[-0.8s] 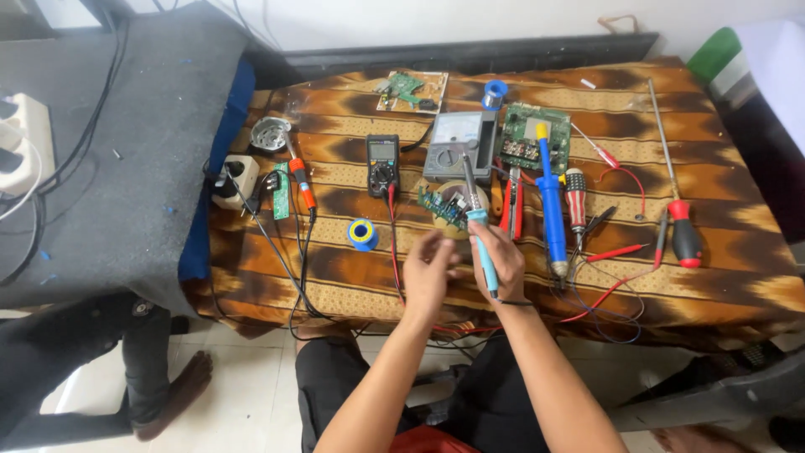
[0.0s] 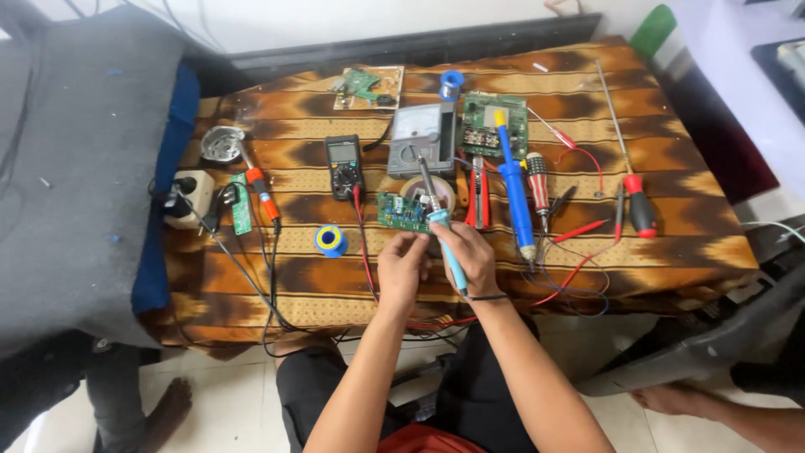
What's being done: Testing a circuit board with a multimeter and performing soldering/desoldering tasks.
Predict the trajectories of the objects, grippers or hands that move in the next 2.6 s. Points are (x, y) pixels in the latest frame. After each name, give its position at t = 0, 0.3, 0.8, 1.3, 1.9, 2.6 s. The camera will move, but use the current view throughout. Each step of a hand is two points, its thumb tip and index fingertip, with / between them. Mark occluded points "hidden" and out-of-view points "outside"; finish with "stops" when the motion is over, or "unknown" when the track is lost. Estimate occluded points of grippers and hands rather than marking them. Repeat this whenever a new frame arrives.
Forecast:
light blue soldering iron: (441, 226) (441, 226) (447, 222) (499, 272) (492, 281) (488, 278)
right hand: (441, 236)/(430, 225) (445, 235)/(432, 225) (444, 234)/(437, 222) (514, 282)/(503, 264) (507, 291)/(495, 271) (504, 287)/(491, 269)

